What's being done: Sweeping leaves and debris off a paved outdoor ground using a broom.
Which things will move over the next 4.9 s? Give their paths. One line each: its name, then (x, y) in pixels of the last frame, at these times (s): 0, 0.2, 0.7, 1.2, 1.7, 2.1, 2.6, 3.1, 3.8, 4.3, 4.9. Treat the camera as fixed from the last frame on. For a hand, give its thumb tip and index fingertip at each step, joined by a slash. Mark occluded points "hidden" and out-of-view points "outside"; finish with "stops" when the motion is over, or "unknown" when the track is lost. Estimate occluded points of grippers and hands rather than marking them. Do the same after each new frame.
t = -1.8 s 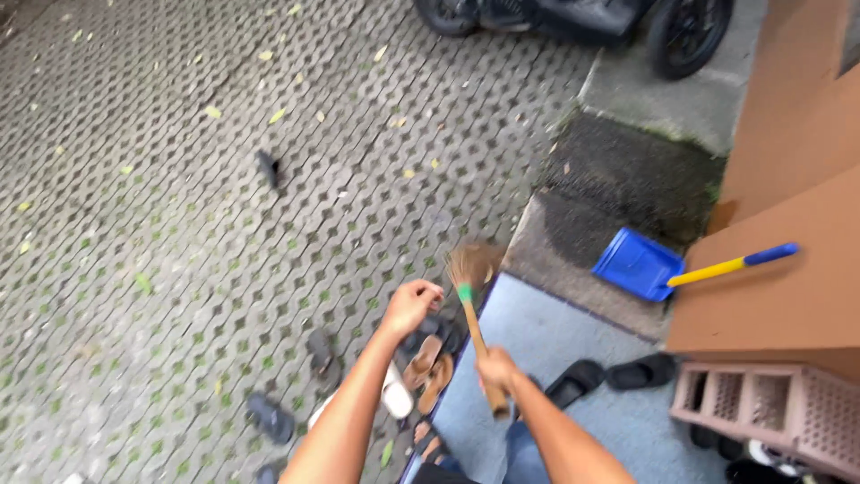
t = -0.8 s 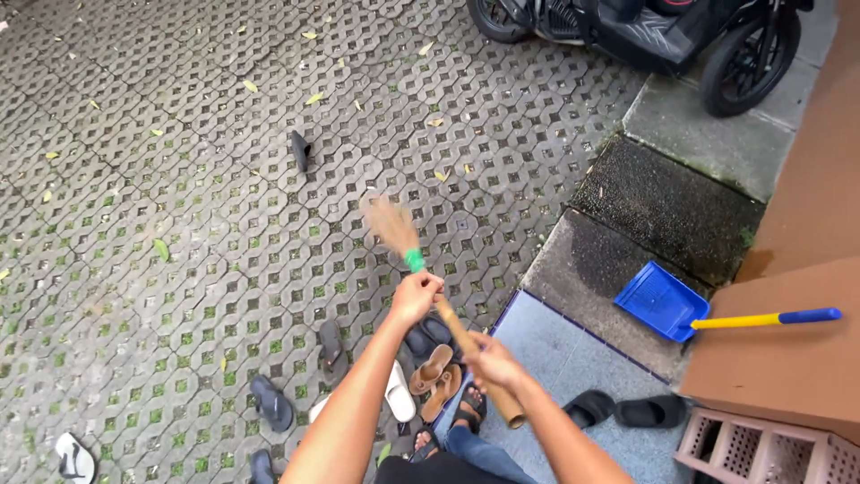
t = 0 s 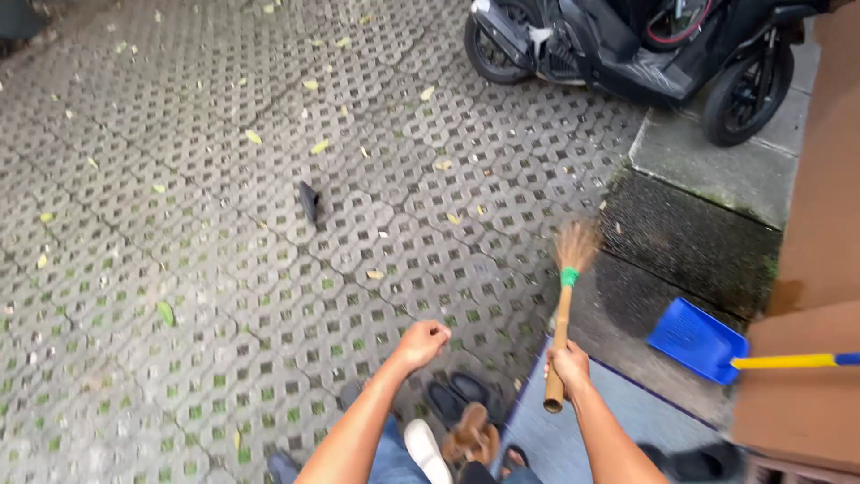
straw broom with bamboo handle and green binding: (564, 309) (519, 298) (392, 279) (545, 259) (344, 240) (546, 248) (580, 259) (461, 191) (411, 218) (461, 152) (368, 173)
left hand: (447, 334)/(446, 339) (426, 317)/(425, 322) (407, 298)/(409, 300) (392, 304)/(390, 311) (372, 282)/(375, 285) (451, 257)/(452, 260) (540, 257)/(535, 257) (486, 238)/(481, 238) (431, 255)/(450, 271) (442, 200)/(456, 221) (437, 217)/(428, 225)
right hand: (546, 350)/(548, 344) (500, 335)/(504, 331) (437, 356)/(433, 326) (522, 299)/(530, 292) (386, 312)/(380, 286) (546, 310)/(554, 292) (569, 293)/(572, 289) (479, 242)/(473, 236) (424, 263)/(424, 258) (452, 202)/(457, 193) (415, 222)/(410, 208)

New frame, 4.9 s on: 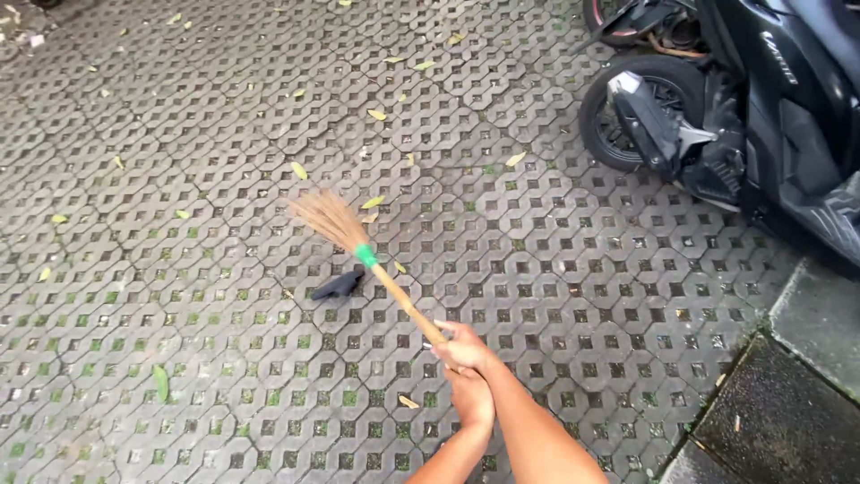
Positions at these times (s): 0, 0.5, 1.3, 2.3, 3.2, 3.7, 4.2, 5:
straw broom with bamboo handle and green binding: (384, 278) (589, 275) (502, 221) (469, 224) (364, 171) (376, 123) (387, 128) (322, 144)
black slide sandal: (339, 285) (339, 285) (339, 285) (339, 285) (339, 285) (339, 285) (308, 194) (305, 179)
left hand: (464, 364)/(450, 362) (540, 331)/(537, 339) (471, 291)/(471, 294) (451, 275)/(455, 286) (419, 262)/(420, 262) (367, 266)/(363, 270) (327, 240)/(322, 251) (324, 236)/(319, 239)
right hand: (434, 350)/(430, 324) (547, 318)/(548, 317) (477, 279)/(480, 275) (450, 279)/(450, 280) (400, 235)/(405, 229) (412, 204)/(419, 197) (425, 201)/(432, 193) (360, 206)/(365, 207)

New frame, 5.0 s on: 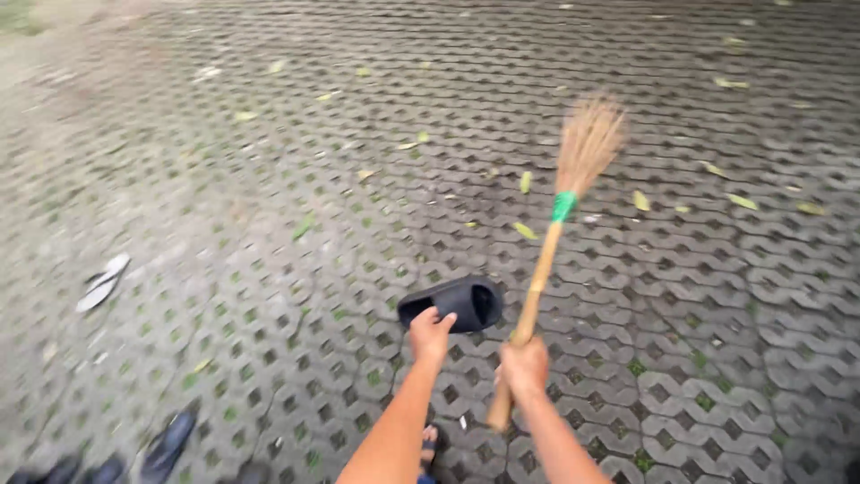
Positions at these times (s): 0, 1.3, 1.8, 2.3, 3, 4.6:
straw broom with bamboo handle and green binding: (548, 251) (524, 286) (602, 350) (653, 399) (657, 376) (802, 372)
black slide sandal: (451, 305) outside hidden hidden hidden hidden
left hand: (453, 313)/(448, 306) (393, 430)/(394, 422) (596, 407)/(611, 430) (667, 470)/outside (618, 404)/(612, 409) (719, 364)/(714, 371)
right hand: (502, 340)/(506, 345) (544, 360)/(552, 365) (607, 423)/(602, 430) (656, 478)/(645, 472) (618, 406)/(614, 411) (737, 395)/(740, 403)

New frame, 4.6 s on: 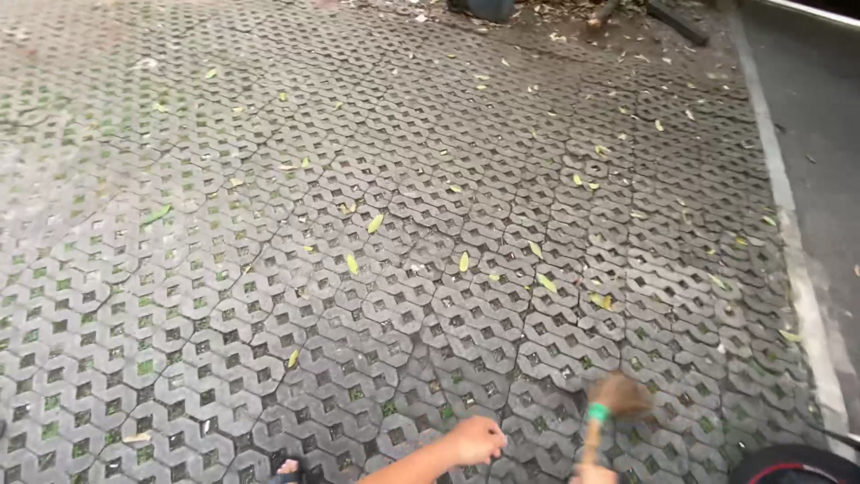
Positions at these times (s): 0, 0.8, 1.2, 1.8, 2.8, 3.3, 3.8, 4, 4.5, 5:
straw broom with bamboo handle and green binding: (593, 434) (578, 336) (562, 340) (594, 309) (615, 290) (813, 337) (637, 287) (703, 278) (644, 290) (785, 313)
left hand: (506, 440)/(505, 446) (515, 374)/(514, 380) (520, 383)/(517, 394) (560, 353)/(562, 369) (583, 333)/(580, 340) (648, 326)/(648, 331) (662, 334)/(652, 345) (697, 335)/(692, 350) (678, 341)/(666, 352) (710, 346)/(704, 356)
right hand: (544, 462)/(548, 470) (581, 414)/(584, 399) (558, 388)/(556, 384) (603, 389)/(608, 369) (631, 361)/(633, 345) (793, 381)/(796, 380) (694, 341)/(677, 323) (743, 347)/(732, 329) (704, 355)/(686, 335) (787, 374)/(785, 362)

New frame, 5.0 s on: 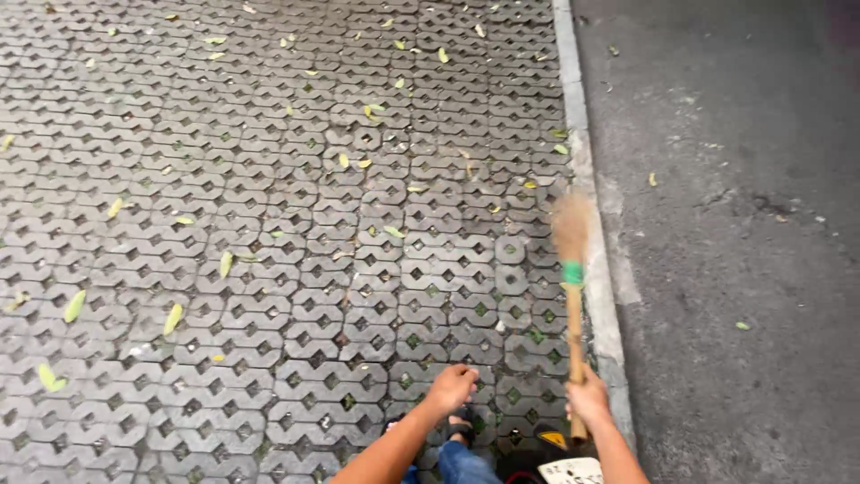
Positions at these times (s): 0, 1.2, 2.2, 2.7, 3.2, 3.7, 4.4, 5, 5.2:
straw broom with bamboo handle and green binding: (574, 309) (522, 268) (494, 218) (591, 292) (596, 248) (608, 280) (589, 300) (564, 252) (567, 264)
left hand: (477, 371)/(478, 379) (486, 363)/(485, 376) (535, 300)/(516, 294) (589, 337)/(588, 347) (559, 329)/(557, 339) (553, 332)/(547, 344) (575, 344)/(574, 362) (550, 298)/(547, 316) (529, 279)/(520, 285)
right hand: (565, 384)/(569, 367) (567, 342)/(562, 317) (537, 309)/(532, 291) (582, 336)/(583, 336) (580, 334)/(601, 307) (577, 350)/(596, 334) (569, 364)/(582, 353) (532, 314)/(537, 305) (510, 274)/(512, 277)

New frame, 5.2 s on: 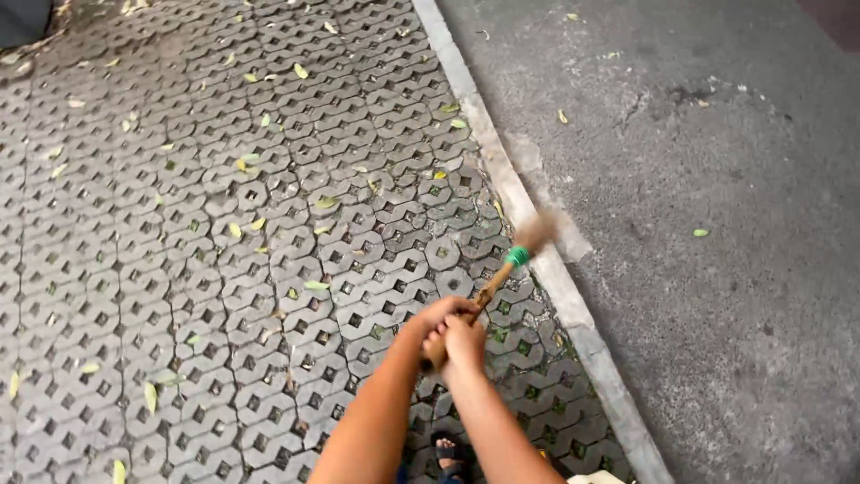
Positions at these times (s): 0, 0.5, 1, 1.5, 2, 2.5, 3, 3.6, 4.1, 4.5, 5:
straw broom with bamboo handle and green binding: (499, 278) (376, 190) (465, 251) (479, 216) (570, 236) (523, 166) (548, 114) (455, 159) (481, 172) (520, 162) (641, 194)
left hand: (470, 305)/(463, 316) (416, 244)/(424, 250) (457, 266)/(455, 274) (499, 268)/(506, 281) (583, 262)/(590, 273) (548, 198)/(549, 192) (579, 145)/(567, 143) (482, 213)/(483, 211) (510, 216)/(492, 198) (545, 203)/(558, 216) (681, 233)/(680, 244)
right hand: (445, 318)/(448, 320) (414, 267)/(412, 244) (435, 265)/(436, 267) (489, 290)/(494, 264) (618, 251)/(621, 250) (575, 185)/(574, 184) (658, 110)/(633, 108) (537, 227)/(544, 228) (532, 241)/(548, 254) (582, 252)/(579, 233) (706, 276)/(702, 263)

